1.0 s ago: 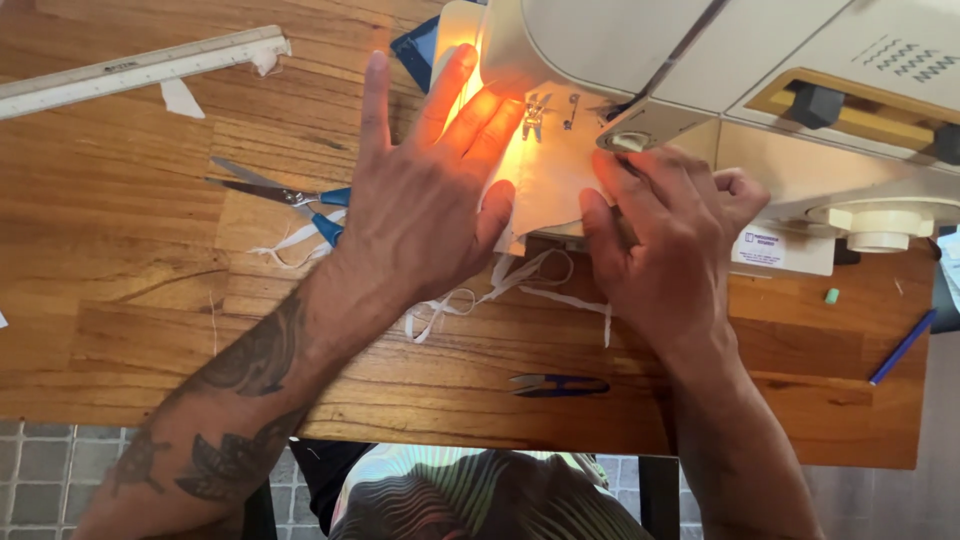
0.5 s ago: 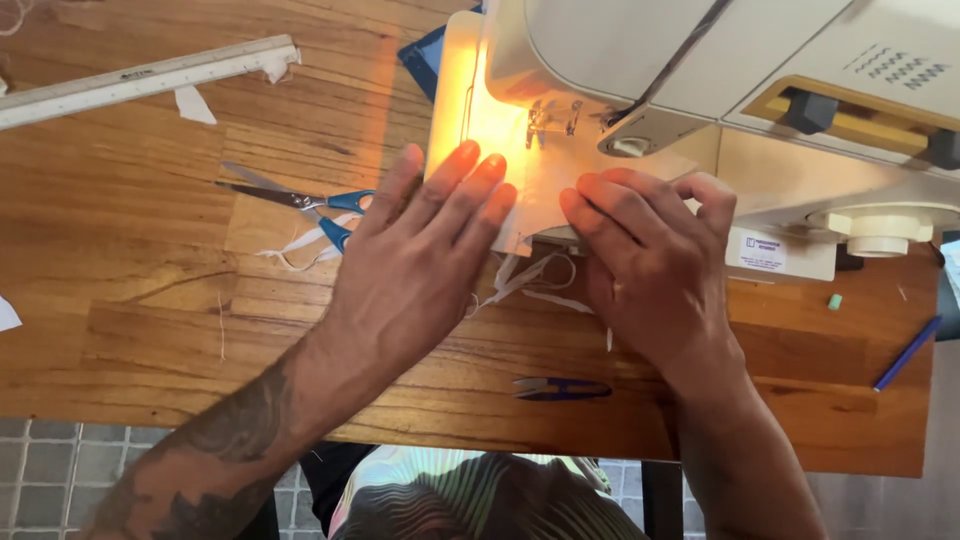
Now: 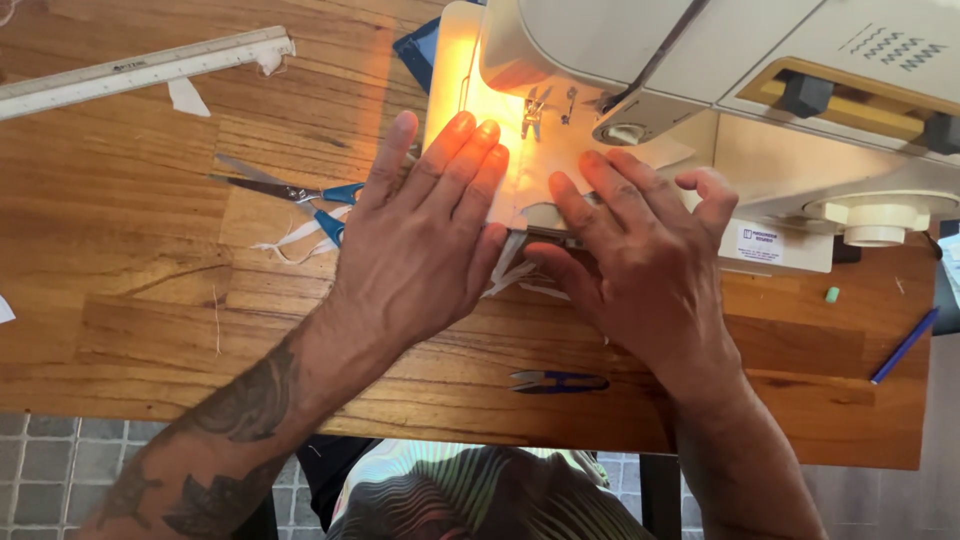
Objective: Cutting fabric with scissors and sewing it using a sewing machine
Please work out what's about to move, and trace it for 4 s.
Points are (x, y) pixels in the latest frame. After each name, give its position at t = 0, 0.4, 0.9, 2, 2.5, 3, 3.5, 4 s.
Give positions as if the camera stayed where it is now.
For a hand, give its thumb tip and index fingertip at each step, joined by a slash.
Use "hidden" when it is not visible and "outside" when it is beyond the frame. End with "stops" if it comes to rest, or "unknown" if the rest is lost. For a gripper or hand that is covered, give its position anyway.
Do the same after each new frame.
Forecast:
white fabric piece: (549, 152) (552, 141) (552, 132) (548, 119) (548, 119) (547, 121) (545, 113) (543, 101)
left hand: (504, 225)/(501, 153) (513, 219)/(499, 133) (527, 243)/(510, 188) (526, 246)/(516, 176) (520, 245)/(519, 176) (517, 250)/(518, 174) (521, 237)/(515, 162) (523, 236)/(514, 144)
right hand: (526, 245)/(557, 188) (518, 268)/(552, 191) (536, 251)/(563, 171) (590, 151)/(595, 150) (553, 147)/(566, 148) (595, 195)/(556, 153) (571, 200)/(560, 138) (582, 178)/(563, 129)

